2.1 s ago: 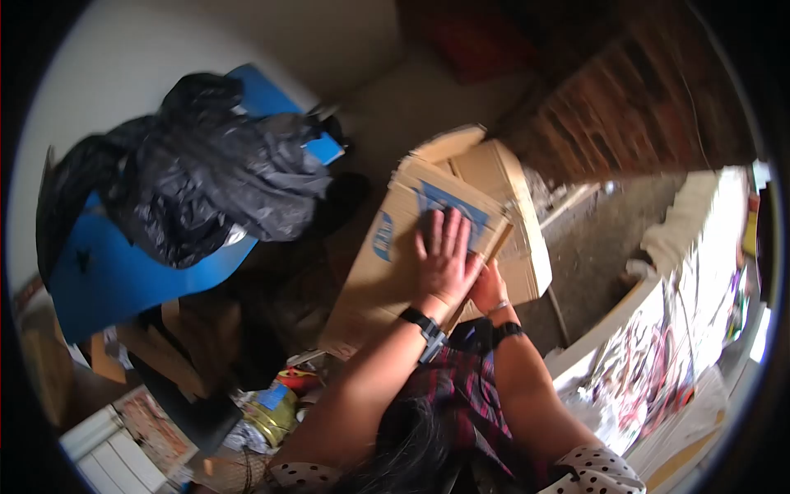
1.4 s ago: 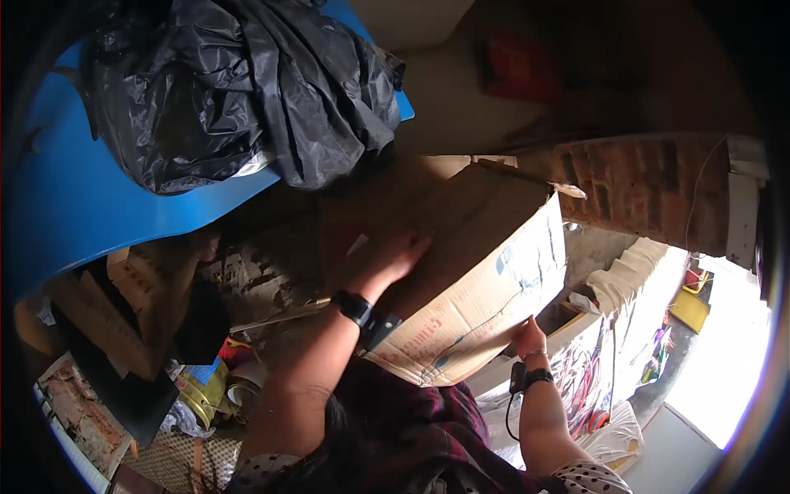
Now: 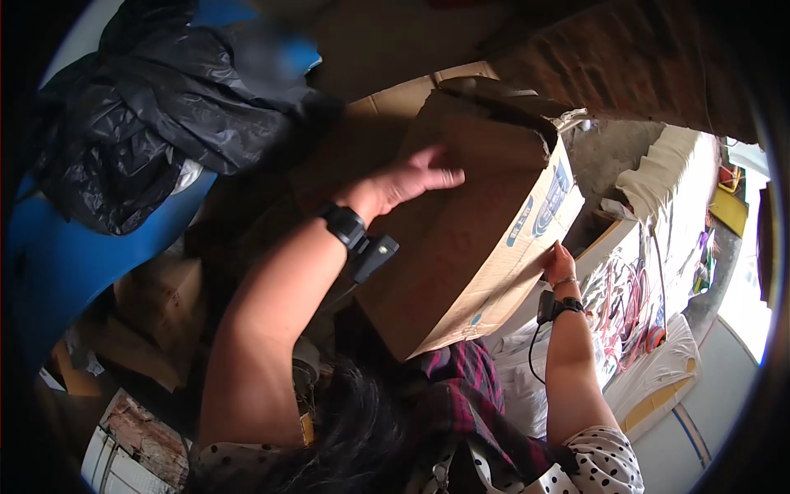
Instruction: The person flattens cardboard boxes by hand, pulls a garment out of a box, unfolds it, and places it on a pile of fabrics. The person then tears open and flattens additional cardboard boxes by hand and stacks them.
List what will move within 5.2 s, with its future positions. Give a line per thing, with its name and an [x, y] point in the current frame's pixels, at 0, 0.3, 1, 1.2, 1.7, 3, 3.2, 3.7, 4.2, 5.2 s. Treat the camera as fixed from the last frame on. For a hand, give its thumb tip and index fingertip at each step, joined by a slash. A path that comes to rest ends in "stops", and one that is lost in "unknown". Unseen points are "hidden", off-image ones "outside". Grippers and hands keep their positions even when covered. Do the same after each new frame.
cardboard box with blue logo: [469, 222] [461, 217] [476, 215] [486, 211] [486, 210] [478, 207] [480, 205] [460, 209] [449, 224] [432, 227]
left hand: [461, 170]/[455, 151] [440, 186]/[448, 153] [271, 301]/[270, 297] [217, 317]/[216, 315] [256, 235]/[252, 231] [222, 268]/[216, 264] [289, 228]/[292, 230] [449, 197]/[438, 182] [423, 166]/[416, 145] [474, 189]/[449, 180]
right hand: [556, 237]/[551, 241] [560, 227]/[553, 228] [573, 242]/[567, 247] [581, 231]/[574, 235] [580, 226]/[573, 230] [576, 225]/[572, 230] [566, 224]/[562, 227] [496, 126]/[493, 122] [448, 127]/[471, 114] [531, 215]/[541, 193]

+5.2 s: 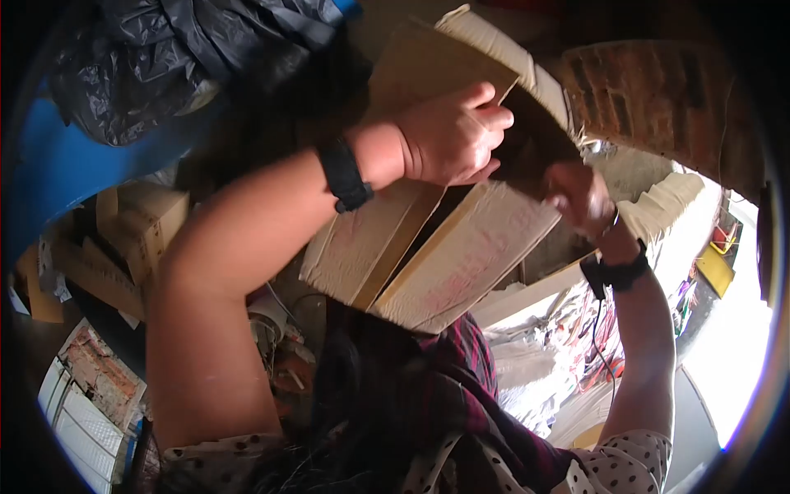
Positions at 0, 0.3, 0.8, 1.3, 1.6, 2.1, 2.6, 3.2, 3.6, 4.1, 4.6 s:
cardboard box with blue logo: [442, 191] [451, 205] [440, 205] [420, 206] [419, 217] [437, 228] [435, 220] [449, 232] [461, 188] [441, 184] [417, 169]
left hand: [493, 161]/[471, 148] [495, 184]/[472, 172] [463, 177]/[467, 145] [347, 213]/[334, 182] [359, 215]/[334, 188] [333, 222]/[320, 191] [330, 206]/[342, 193] [348, 214]/[356, 190] [375, 238]/[378, 197] [294, 235]/[319, 184] [288, 163]/[290, 156]
right hand: [540, 202]/[552, 185] [531, 147]/[532, 115] [425, 294]/[420, 268] [404, 272]/[403, 252] [383, 298]/[395, 279] [427, 334]/[430, 322] [377, 242]/[373, 244] [382, 260]/[377, 256] [415, 273]/[411, 263] [360, 179]/[374, 168] [429, 273]/[449, 268]

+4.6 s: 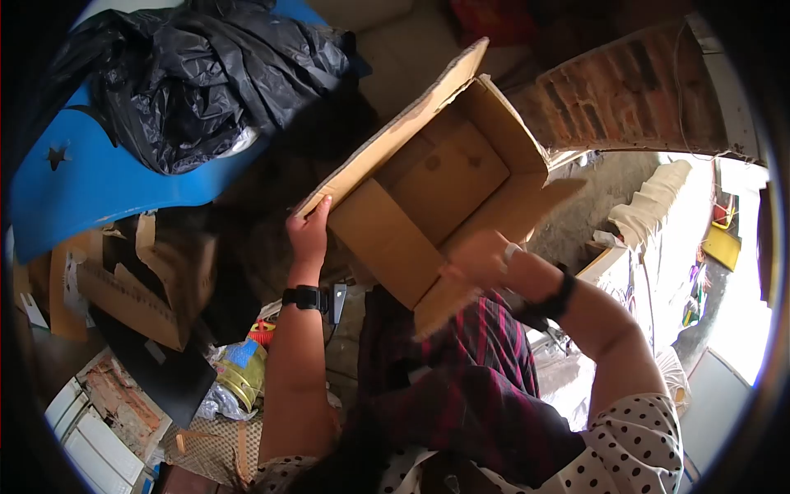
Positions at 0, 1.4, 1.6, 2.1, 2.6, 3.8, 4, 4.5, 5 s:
cardboard box with blue logo: [432, 191] [463, 234] [477, 247] [502, 235] [480, 218] [453, 215] [449, 216] [435, 189] [433, 174]
left hand: [327, 195]/[327, 190] [367, 187]/[379, 182] [408, 206]/[412, 194] [512, 334]/[522, 317] [512, 318]/[512, 307] [410, 304]/[420, 300] [405, 315]/[413, 307] [417, 319]/[436, 309] [396, 300]/[403, 295]
right hand: [452, 275]/[468, 271] [364, 339]/[367, 332] [377, 335]/[366, 337] [413, 213]/[404, 207] [429, 248]/[421, 242] [438, 270]/[432, 263] [440, 272]/[435, 265] [410, 267]/[405, 260] [525, 237]/[525, 231]

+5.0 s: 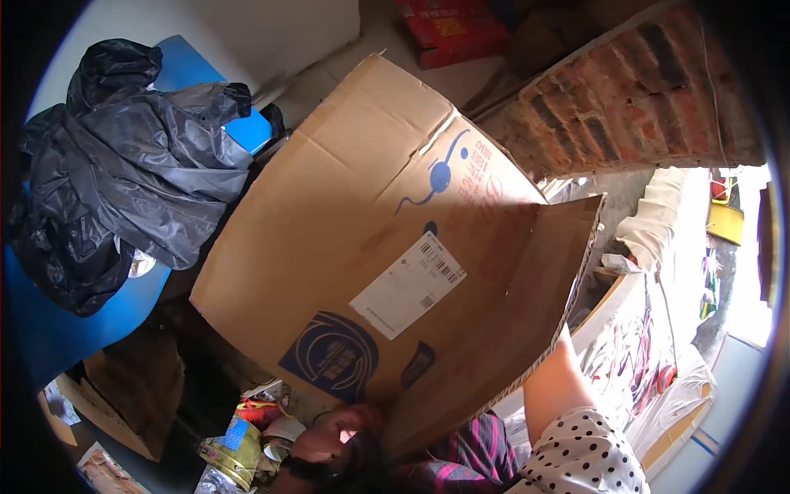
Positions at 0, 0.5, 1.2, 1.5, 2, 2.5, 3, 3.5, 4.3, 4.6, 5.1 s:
cardboard box with blue logo: [395, 253] [410, 259] [389, 258] [366, 259] [368, 249] [407, 213] [407, 228] [423, 269] [381, 293] stops
torn brown cardboard box: [130, 393] [130, 393] [130, 393] [130, 393] [130, 393] [130, 393] [130, 393] [130, 393] [130, 393] [106, 373] [110, 353]
left hand: [350, 448]/[360, 437] [374, 445]/[371, 441] [443, 375]/[446, 358] [446, 335]/[450, 313] [369, 334]/[351, 299] [393, 281]/[382, 247] [346, 307]/[343, 317] [294, 320]/[287, 328] [235, 413]/[220, 412] [136, 432]/[119, 441] [148, 453]/[130, 448]
right hand: [525, 302]/[526, 293] [526, 261]/[526, 254] [592, 291]/[592, 272] [423, 289]/[401, 254] [458, 263]/[448, 218] [492, 220]/[488, 195] [519, 115]/[527, 101] [566, 201]/[574, 180] [493, 315]/[489, 286] [460, 375]/[461, 347] [130, 399]/[136, 373]

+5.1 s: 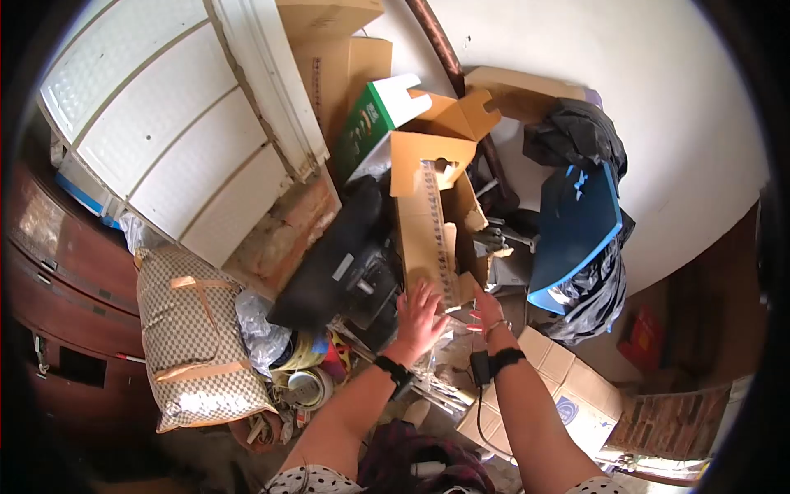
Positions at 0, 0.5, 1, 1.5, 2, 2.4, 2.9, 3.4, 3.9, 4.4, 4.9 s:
torn brown cardboard box: [442, 241] [441, 250] [491, 336] [514, 409] [500, 429] [536, 432] [559, 415] [557, 428] [545, 429] stops
left hand: [444, 315]/[439, 293] [423, 309]/[404, 293] [470, 407]/[455, 391] [499, 424]/[501, 408] [506, 444]/[513, 427] [547, 459]/[564, 446] [575, 432]/[586, 423] [574, 454]/[579, 452] [574, 447]/[574, 448] [560, 423]/[568, 419] [587, 432]/[591, 426]
right hand: [472, 291]/[476, 289] [479, 298]/[476, 294] [529, 395]/[527, 390] [546, 460]/[550, 445] [547, 473]/[551, 458] [579, 475]/[587, 457] [603, 443]/[608, 433] [601, 454]/[607, 442] [598, 456]/[604, 443] [594, 453]/[599, 441] [599, 444]/[602, 435]

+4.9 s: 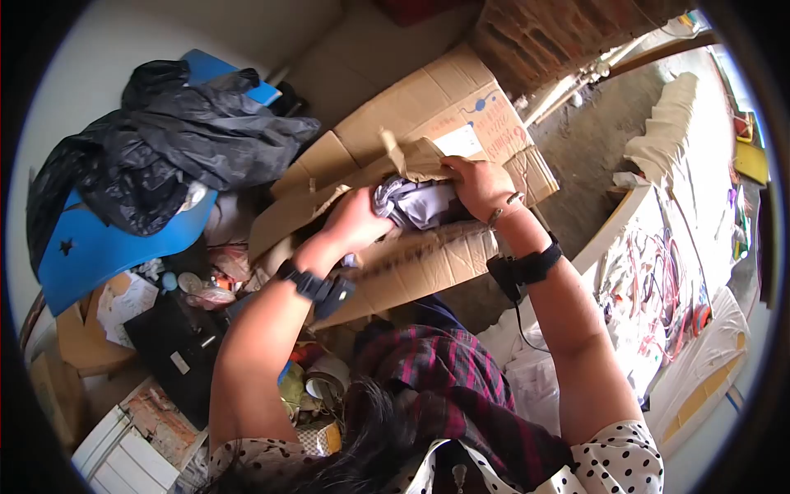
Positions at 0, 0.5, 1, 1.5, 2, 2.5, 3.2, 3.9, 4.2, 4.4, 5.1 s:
torn brown cardboard box: [377, 235] [364, 199] [358, 196] stops
lilac satin garment: [413, 204] [143, 302] [121, 424] [125, 457] [115, 447] [108, 445] hidden [100, 465] [117, 468] [149, 484] [163, 482]
left hand: [392, 214]/[395, 191] [160, 295]/[162, 260] [145, 377]/[129, 339] [88, 409]/[84, 396] [80, 414]/[78, 409] [63, 414]/[63, 408] [122, 387]/[85, 364] unknown
right hand: [458, 176]/[445, 160] [428, 149]/[439, 139] [227, 371]/[194, 316] [83, 367]/[63, 323] unknown

